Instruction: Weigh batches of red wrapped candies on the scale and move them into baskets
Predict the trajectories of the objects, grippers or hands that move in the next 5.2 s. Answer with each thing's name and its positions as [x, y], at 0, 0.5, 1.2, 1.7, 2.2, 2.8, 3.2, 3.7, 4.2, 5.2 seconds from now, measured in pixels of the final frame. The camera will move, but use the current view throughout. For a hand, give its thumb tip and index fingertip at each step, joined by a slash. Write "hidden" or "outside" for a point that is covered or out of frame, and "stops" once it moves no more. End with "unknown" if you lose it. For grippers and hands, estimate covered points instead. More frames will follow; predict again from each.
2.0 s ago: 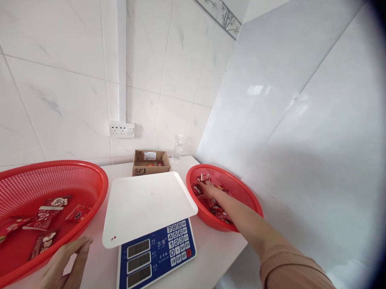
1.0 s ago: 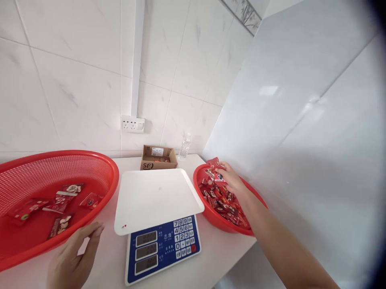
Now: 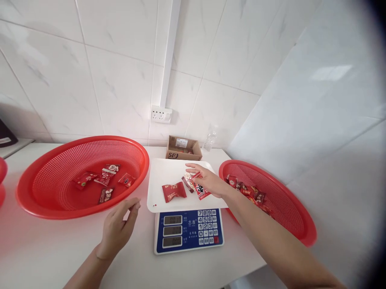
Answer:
small red candy with blue and white logo: [201, 189] [196, 179] [186, 175] stops
cream candy packet with red characters: [189, 184] [189, 184] [187, 187] [196, 188] [193, 221] [203, 231] [210, 232] [210, 228] [210, 224] [205, 220]
left hand: [136, 205]/[139, 202] [137, 205]/[140, 203] [138, 205]/[141, 203] [142, 206]/[143, 201] [185, 221]/[187, 228] [192, 233]/[196, 236] [185, 229]/[195, 231] [206, 234]/[196, 211] [201, 244]/[193, 222] [198, 244]/[190, 223]
right hand: [192, 181]/[184, 166] [190, 170]/[184, 157] [190, 194]/[184, 180] [204, 198]/[195, 184] [197, 237]/[186, 208] [208, 236]/[193, 241] [213, 234]/[203, 237] [234, 231]/[216, 205] [215, 201]/[219, 220] [211, 214]/[210, 218]

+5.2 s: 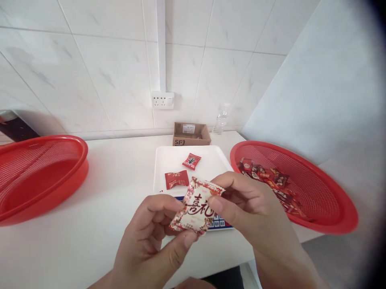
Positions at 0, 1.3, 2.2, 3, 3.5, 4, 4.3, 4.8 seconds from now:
small red candy with blue and white logo: [192, 161] [182, 163] [181, 164] [185, 165] stops
cream candy packet with red characters: [197, 206] [196, 180] stops
red candy with white rectangular label: hidden hidden hidden hidden hidden hidden [250, 151] [196, 164]
small red candy packet: hidden hidden hidden hidden hidden hidden [256, 165] [212, 173]
left hand: [190, 230]/[180, 209] [173, 195]/[176, 179] [169, 175]/[169, 163] [172, 177]/[173, 175] [143, 186]/[141, 178] [143, 189]/[141, 181] stops
right hand: [206, 199]/[207, 204] [185, 167]/[178, 160] [181, 172]/[174, 161] [191, 165]/[187, 158] unknown

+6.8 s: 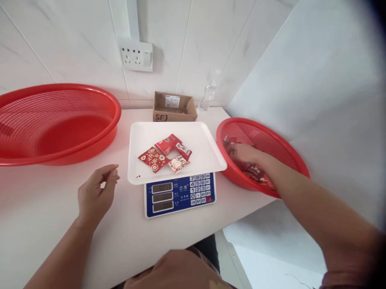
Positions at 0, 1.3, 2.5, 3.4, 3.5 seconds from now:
tiny red and gold candy: hidden [246, 140] [172, 157] stops
left hand: [115, 173]/[115, 166] [115, 173]/[116, 167] [109, 171]/[108, 162] [54, 184]/[52, 179] [71, 179]/[68, 165]
right hand: [229, 152]/[229, 152] [244, 138]/[243, 139] [238, 169]/[236, 166] unknown

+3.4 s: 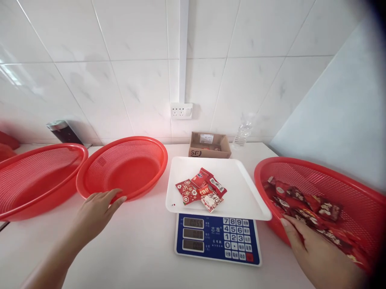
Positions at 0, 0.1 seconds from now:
left hand: [124, 196]/[121, 192] [134, 195]/[132, 184]

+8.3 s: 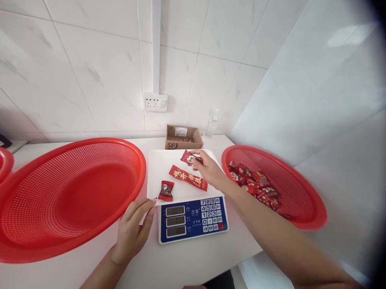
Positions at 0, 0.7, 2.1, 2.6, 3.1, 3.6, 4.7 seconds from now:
dark red candy with white patch: [192, 160] [184, 187] stops
red candy with white dots: hidden hidden hidden [210, 170] [180, 173] stops
small red candy with round emblem: hidden hidden hidden [215, 159] [191, 158] [164, 173] [164, 173]
left hand: [150, 209]/[156, 203] [163, 215]/[167, 200] [147, 220]/[156, 214] [149, 219]/[158, 216] [151, 217]/[160, 214] [150, 218]/[159, 214] [141, 213]/[146, 202]
right hand: [192, 159]/[187, 152] [195, 191]/[189, 183] [247, 186]/[242, 183] [212, 164]/[210, 161] [190, 158]/[188, 159] [196, 169]/[189, 157] [247, 196]/[244, 190]

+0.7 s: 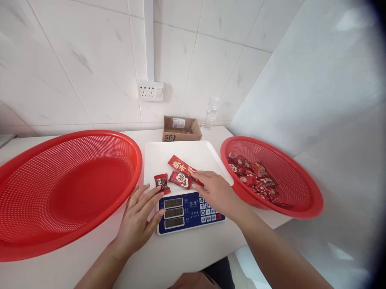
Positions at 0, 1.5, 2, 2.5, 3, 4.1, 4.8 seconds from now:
red candy with white dots: hidden hidden [209, 162] [177, 166] stops
small red candy with round emblem: hidden hidden [214, 150] [189, 150] [160, 166] stops
left hand: [160, 208]/[164, 194] [144, 214]/[153, 208] [145, 213]/[154, 210] [147, 211]/[156, 208] [147, 212]/[155, 208] [137, 207]/[142, 196] [168, 187]/[169, 163]
right hand: [193, 183]/[187, 176] [246, 177]/[241, 174] [210, 156]/[209, 152] [188, 150]/[185, 151] [194, 162]/[186, 149] [245, 188]/[243, 181] [243, 182]/[239, 177]

